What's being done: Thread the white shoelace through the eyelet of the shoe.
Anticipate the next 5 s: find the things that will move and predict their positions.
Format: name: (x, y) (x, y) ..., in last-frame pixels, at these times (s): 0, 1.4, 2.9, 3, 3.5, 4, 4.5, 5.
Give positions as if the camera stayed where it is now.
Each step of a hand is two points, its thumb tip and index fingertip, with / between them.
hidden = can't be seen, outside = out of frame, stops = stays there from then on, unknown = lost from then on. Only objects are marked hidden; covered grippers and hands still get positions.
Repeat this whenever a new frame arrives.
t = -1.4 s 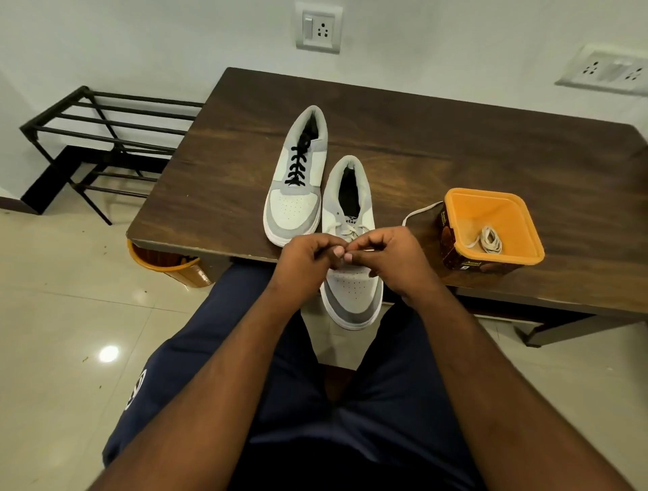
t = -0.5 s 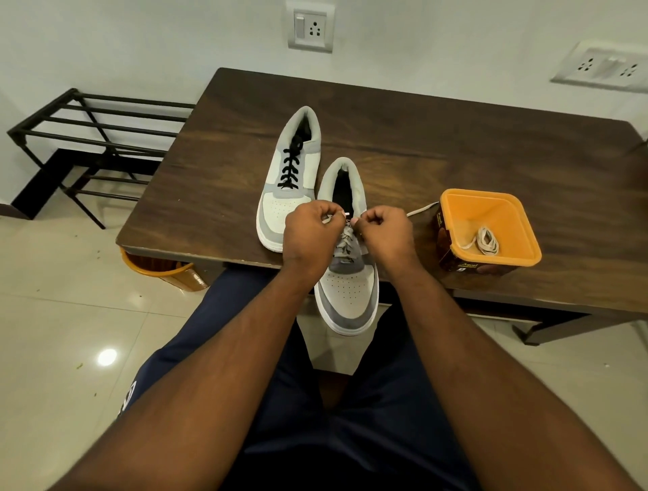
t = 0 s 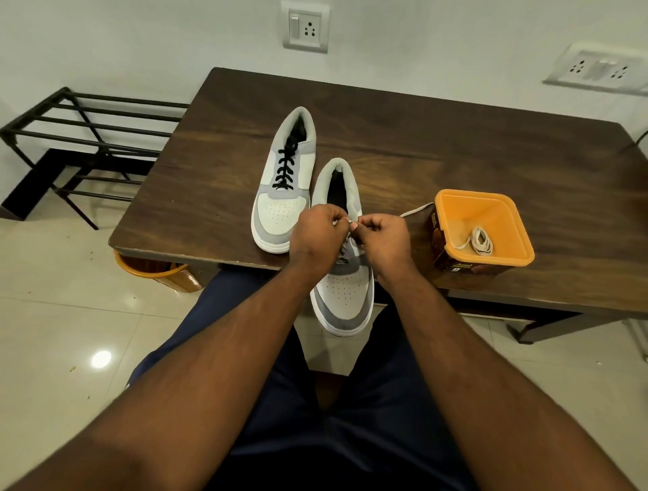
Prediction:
white shoelace: (349, 235) (346, 236) (341, 246) (342, 240) (339, 243) (338, 239) (339, 233) (333, 234)
left hand: (345, 215)/(351, 220) (348, 233)/(336, 228) (334, 229)/(333, 255) (333, 232)/(332, 256) (313, 243)/(322, 245) (329, 216)/(320, 212) (324, 213)/(326, 230) (317, 217)/(323, 224)
right hand: (352, 222)/(346, 227) (357, 214)/(351, 216) (340, 245)/(331, 225) (353, 235)/(350, 224) (346, 242)/(345, 236) (345, 240)/(336, 231) (353, 221)/(351, 228) (331, 210)/(332, 216)

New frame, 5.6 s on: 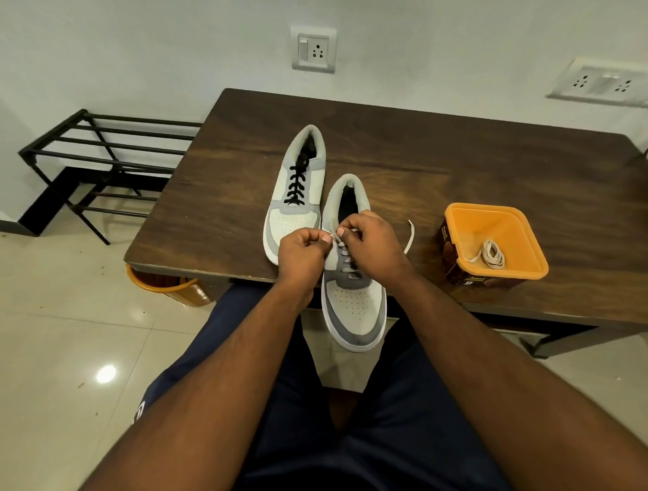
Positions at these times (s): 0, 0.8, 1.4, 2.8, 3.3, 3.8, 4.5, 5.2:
white shoelace: (343, 251) (351, 249) (351, 252) (358, 241) (355, 239) (353, 231) (352, 243) (353, 240)
left hand: (327, 239)/(331, 240) (338, 234)/(338, 228) (322, 236)/(316, 269) (363, 199)/(367, 193) (361, 208)/(360, 192) (287, 230)/(280, 239) (340, 232)/(340, 235) (345, 184)/(353, 203)
right hand: (341, 227)/(339, 231) (365, 241)/(362, 234) (374, 238)/(377, 265) (384, 179)/(384, 182) (372, 195)/(367, 199) (401, 199)/(398, 186) (366, 235)/(361, 225) (370, 195)/(369, 206)

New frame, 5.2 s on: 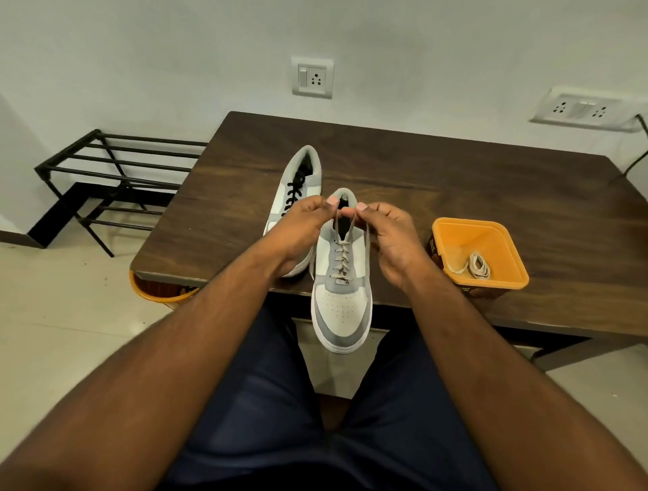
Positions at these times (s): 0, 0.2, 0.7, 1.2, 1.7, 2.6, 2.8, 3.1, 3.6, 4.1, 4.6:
white shoelace: (342, 250) (342, 246) (341, 240) (343, 247) (342, 252) (342, 237) stops
left hand: (335, 199)/(344, 216) (330, 184)/(340, 198) (337, 209)/(344, 197) (337, 210)/(338, 195) (332, 247)/(328, 244) (338, 220)/(343, 211) (338, 220)/(343, 208) (327, 225)/(324, 205) (351, 236)/(351, 223) (333, 219)/(335, 221) (334, 214)/(331, 208)
right hand: (358, 209)/(356, 219) (360, 191)/(354, 204) (353, 201)/(350, 194) (363, 205)/(360, 193) (354, 255)/(350, 235) (347, 213)/(344, 210) (351, 219)/(349, 206) (349, 229)/(360, 206) (349, 241)/(350, 235) (348, 243)/(357, 240) (348, 236)/(359, 228)

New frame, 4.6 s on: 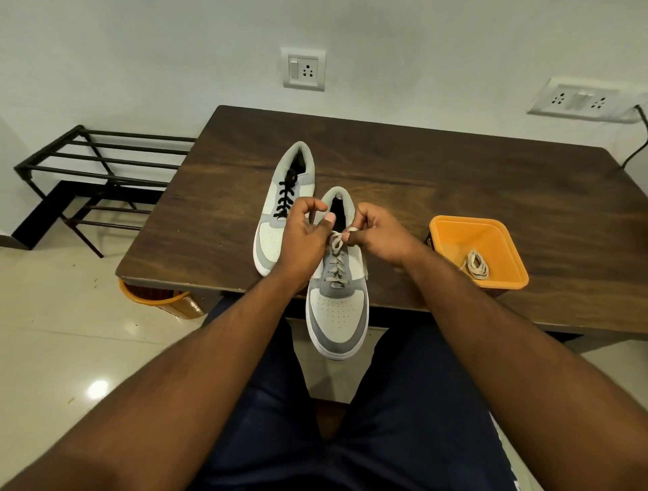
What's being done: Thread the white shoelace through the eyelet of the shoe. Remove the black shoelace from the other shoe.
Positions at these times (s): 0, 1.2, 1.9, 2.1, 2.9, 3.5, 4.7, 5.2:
grey and white sneaker with white lace: (337, 272) (337, 272) (336, 264) (343, 238) (357, 131) (360, 118) (359, 135) (359, 135)
grey and white sneaker with black lace: (282, 206) (282, 206) (282, 206) (282, 206) (282, 206) (282, 206) (342, 266) (343, 267)
white shoelace: (337, 248) (336, 244) (357, 122) stops
black shoelace: (285, 196) (285, 196) (285, 196) (285, 196) (285, 196) (285, 196) (341, 255) (348, 243)
left hand: (328, 215)/(325, 209) (283, 246)/(288, 254) (319, 267)/(304, 241) (325, 242)/(323, 225) (345, 126)/(345, 134) (316, 123)/(317, 115) (328, 251)/(337, 225) (337, 251)/(337, 221)
right hand: (343, 238)/(354, 229) (374, 238)/(386, 240) (347, 275)/(355, 257) (354, 250)/(362, 234) (365, 134)/(368, 130) (355, 143)/(355, 137) (341, 240)/(352, 226) (353, 230)/(356, 224)

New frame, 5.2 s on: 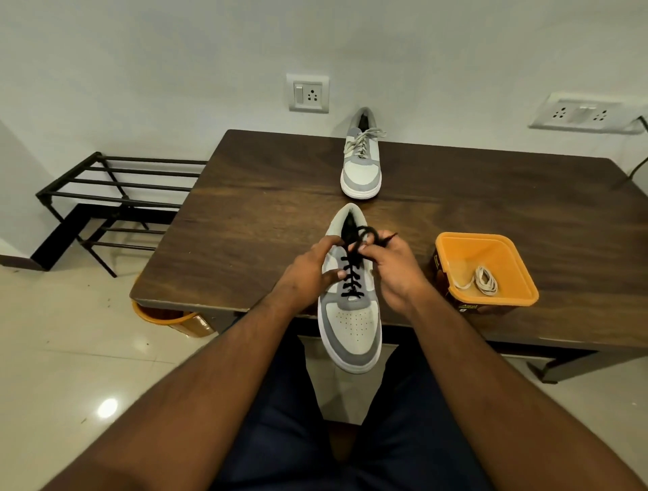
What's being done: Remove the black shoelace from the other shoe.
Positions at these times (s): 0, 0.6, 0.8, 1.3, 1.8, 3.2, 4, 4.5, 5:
grey and white sneaker with black lace: (350, 288) (351, 289) (351, 289) (350, 292) (348, 291) (330, 289) stops
black shoelace: (354, 263) (358, 276) (356, 274) (354, 274) (348, 273) (338, 269) (339, 277) (338, 273) (339, 267)
left hand: (344, 271)/(344, 241) (342, 265)/(346, 234) (344, 258)/(356, 240) (343, 259)/(345, 254) (316, 273)/(301, 284) (339, 258)/(334, 246) (340, 262)/(338, 248) (340, 262)/(339, 246) (332, 254)/(334, 242)
right hand: (359, 250)/(363, 245) (386, 260)/(391, 275) (355, 265)/(351, 250) (366, 254)/(360, 258) (368, 249)/(364, 257) (371, 192)/(379, 189) (362, 273)/(367, 292) (347, 247)/(345, 246) (359, 202)/(366, 197)

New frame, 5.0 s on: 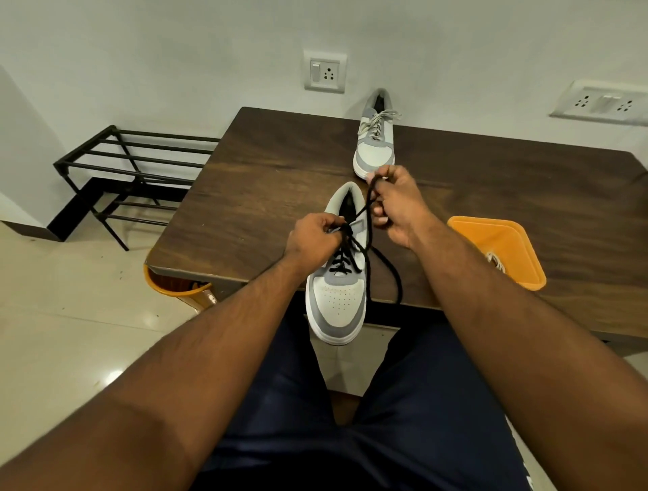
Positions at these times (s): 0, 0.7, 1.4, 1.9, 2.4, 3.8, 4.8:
black shoelace: (349, 243) (349, 250) (341, 248) (342, 254) (344, 244) (340, 249) (338, 255)
left hand: (343, 231)/(346, 220) (343, 237)/(348, 222) (198, 241)/(196, 230) (339, 240)/(342, 224) (334, 219)/(332, 222) (352, 262)/(340, 222) (339, 260)/(322, 228)
right hand: (373, 180)/(380, 175) (393, 209)/(376, 201) (357, 244)/(349, 221) (343, 239)/(345, 243) (359, 201)/(363, 204) (343, 232)/(348, 230) (360, 242)/(356, 234)

